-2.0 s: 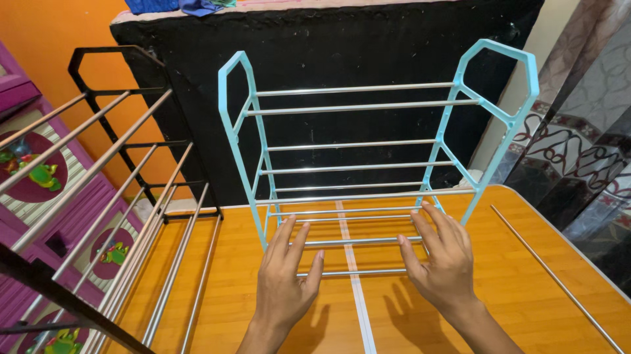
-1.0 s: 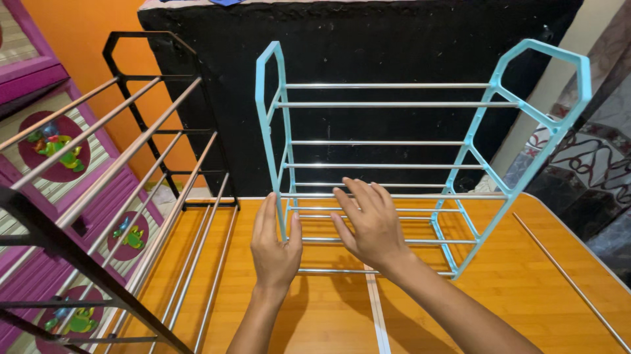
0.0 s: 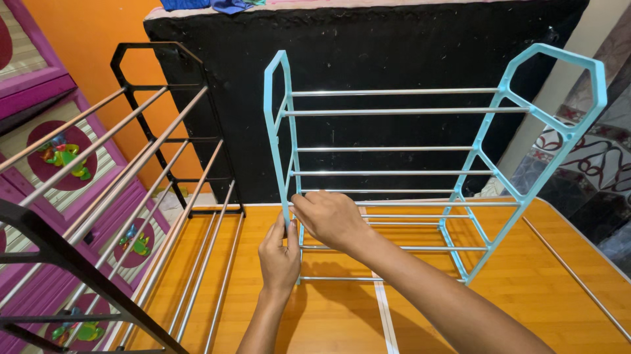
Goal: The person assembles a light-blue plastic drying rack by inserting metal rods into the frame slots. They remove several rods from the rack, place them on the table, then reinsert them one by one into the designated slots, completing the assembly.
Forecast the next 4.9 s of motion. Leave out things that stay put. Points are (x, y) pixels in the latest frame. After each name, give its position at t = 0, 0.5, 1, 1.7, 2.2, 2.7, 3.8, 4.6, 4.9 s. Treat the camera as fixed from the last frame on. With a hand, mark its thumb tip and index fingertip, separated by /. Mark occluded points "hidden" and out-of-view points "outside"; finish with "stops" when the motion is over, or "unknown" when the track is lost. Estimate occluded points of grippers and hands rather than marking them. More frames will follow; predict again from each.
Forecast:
left hand: (293, 224)/(291, 212) (293, 225)/(290, 212) (292, 224)/(290, 212) (293, 224)/(290, 211) (294, 225)/(290, 210) (293, 225)/(289, 209) (294, 224)/(289, 211) (296, 223)/(292, 211) (298, 224)/(275, 204)
right hand: (292, 210)/(298, 203) (293, 210)/(297, 201) (292, 211)/(299, 203) (292, 208)/(309, 210) (292, 210)/(309, 211) (293, 211)/(310, 211) (300, 210)/(315, 208) (310, 214)/(328, 206) (321, 212)/(338, 204)

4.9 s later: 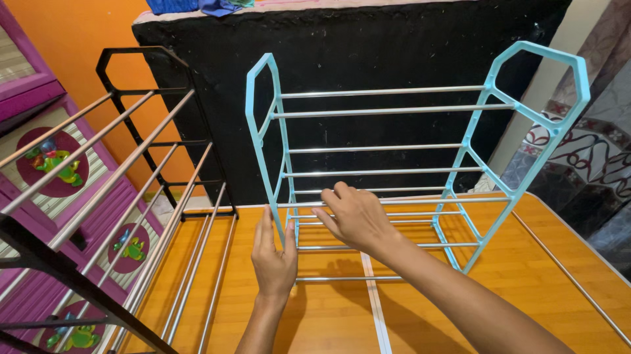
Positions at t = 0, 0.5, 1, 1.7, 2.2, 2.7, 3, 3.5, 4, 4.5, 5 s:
light-blue plastic rack: (394, 165) (394, 165) (394, 165) (378, 169) stops
silver metal rod: (393, 203) (395, 197) (395, 197) (381, 203) stops
left hand: (291, 224)/(267, 205) (318, 228)/(311, 210) (397, 221)/(393, 200) (479, 208)/(473, 188) (465, 204)/(461, 204) (475, 205)/(454, 206) (461, 203)/(460, 200) (469, 207)/(452, 208) (463, 205)/(456, 203) (474, 208)/(454, 208) (462, 209)/(443, 205)
right hand: (313, 212)/(329, 204) (363, 217)/(374, 193) (479, 216)/(493, 204) (522, 195)/(495, 182) (517, 195)/(490, 181) (517, 196)/(491, 183) (517, 196)/(492, 182) (516, 196)/(492, 183) (510, 196)/(490, 183) (514, 197)/(489, 185) (516, 197)/(490, 184)

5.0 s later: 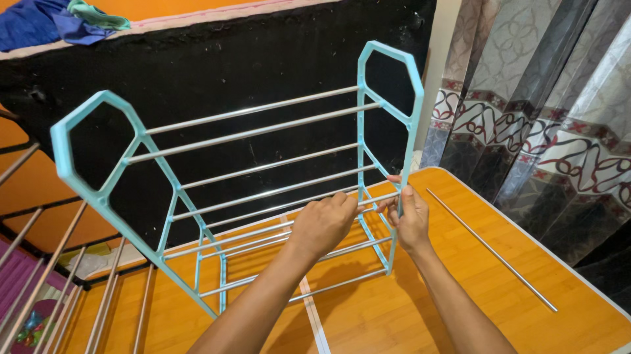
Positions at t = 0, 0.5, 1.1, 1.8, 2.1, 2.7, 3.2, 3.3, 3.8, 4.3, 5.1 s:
silver metal rod: (282, 225) (281, 224) (272, 221) (289, 228) (290, 229) (289, 233) (300, 228) (301, 229) (295, 235) (298, 240) (355, 250)
left hand: (362, 211)/(346, 211) (362, 214)/(349, 202) (347, 199)/(327, 210) (367, 205)/(348, 214) (358, 212)/(349, 217) (364, 213)/(353, 218) (342, 224)/(323, 227) (328, 227)/(311, 232) (322, 233)/(304, 240) (287, 253)/(272, 241) (326, 263)/(317, 257)
right hand: (409, 187)/(387, 178) (409, 187)/(387, 178) (421, 183)/(399, 176) (416, 185)/(397, 174) (414, 188)/(403, 171) (379, 210)/(378, 197) (389, 207)/(388, 199) (389, 207)/(388, 199) (344, 230)/(345, 213) (347, 228)/(348, 219) (404, 247)/(408, 237)

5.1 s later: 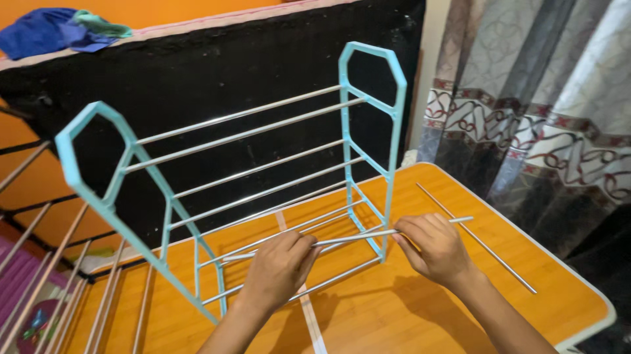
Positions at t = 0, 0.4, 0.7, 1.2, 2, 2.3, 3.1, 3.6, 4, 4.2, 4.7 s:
silver metal rod: (348, 239) (415, 248) (467, 267) (522, 283) (469, 256) (461, 248) (462, 241) (465, 241) (470, 236) stops
left hand: (320, 251)/(312, 246) (379, 252)/(377, 242) (415, 261)/(419, 252) (462, 259)/(466, 256) (445, 227)/(447, 223) (439, 222)/(440, 221) (439, 213)/(441, 211) (442, 215)/(444, 207) (450, 231)/(449, 221) (447, 245)/(446, 232) (400, 271)/(397, 251)
right hand: (395, 236)/(398, 226) (466, 256)/(472, 248) (511, 282)/(519, 273) (565, 301)/(572, 296) (502, 272)/(502, 267) (488, 261)/(488, 258) (486, 256)/(484, 252) (485, 255)/(486, 251) (485, 253)/(493, 248) (482, 256)/(491, 247) (450, 255)/(459, 239)

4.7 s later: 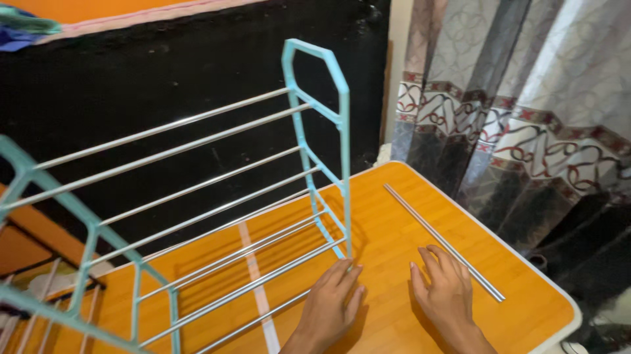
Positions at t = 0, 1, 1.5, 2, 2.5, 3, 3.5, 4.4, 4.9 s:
light-blue plastic rack: (202, 211) (202, 211) (202, 211) (202, 211) (273, 183) (264, 188) (258, 191) (235, 204) (209, 214)
silver metal rod: (248, 287) (248, 287) (248, 287) (271, 276) (271, 279) (268, 282) (266, 283) (259, 288) (255, 289)
left hand: (361, 290)/(358, 268) (207, 350)/(190, 326) outside/(124, 349) (136, 348)/(135, 335) (136, 348)/(139, 333) (134, 348)/(137, 335) (133, 348)/(138, 335) (122, 349)/(128, 335) (121, 353)/(103, 339)
right hand: (415, 267)/(423, 249) (300, 284)/(302, 258) (228, 315)/(223, 289) (167, 351)/(162, 334) (151, 350)/(155, 343) (147, 352)/(148, 341) (146, 351)/(149, 341) (162, 339)/(177, 329) (177, 339)/(191, 313)

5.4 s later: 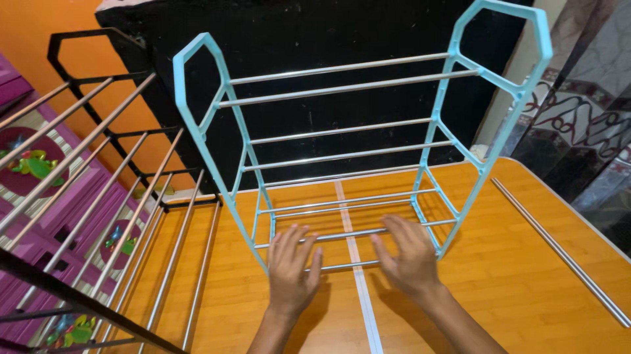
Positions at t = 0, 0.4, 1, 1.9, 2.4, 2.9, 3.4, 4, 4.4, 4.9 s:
left hand: (319, 250)/(315, 236) (383, 242)/(380, 225) (431, 233)/(429, 222) (429, 227)/(422, 228) (425, 228)/(417, 227) (427, 229)/(415, 231) (420, 230)/(412, 230) (417, 231)/(403, 226) (414, 230)/(397, 229) (419, 228)/(398, 238)
right hand: (375, 237)/(384, 220) (453, 228)/(460, 223) (469, 214)/(451, 206) (464, 212)/(443, 203) stops

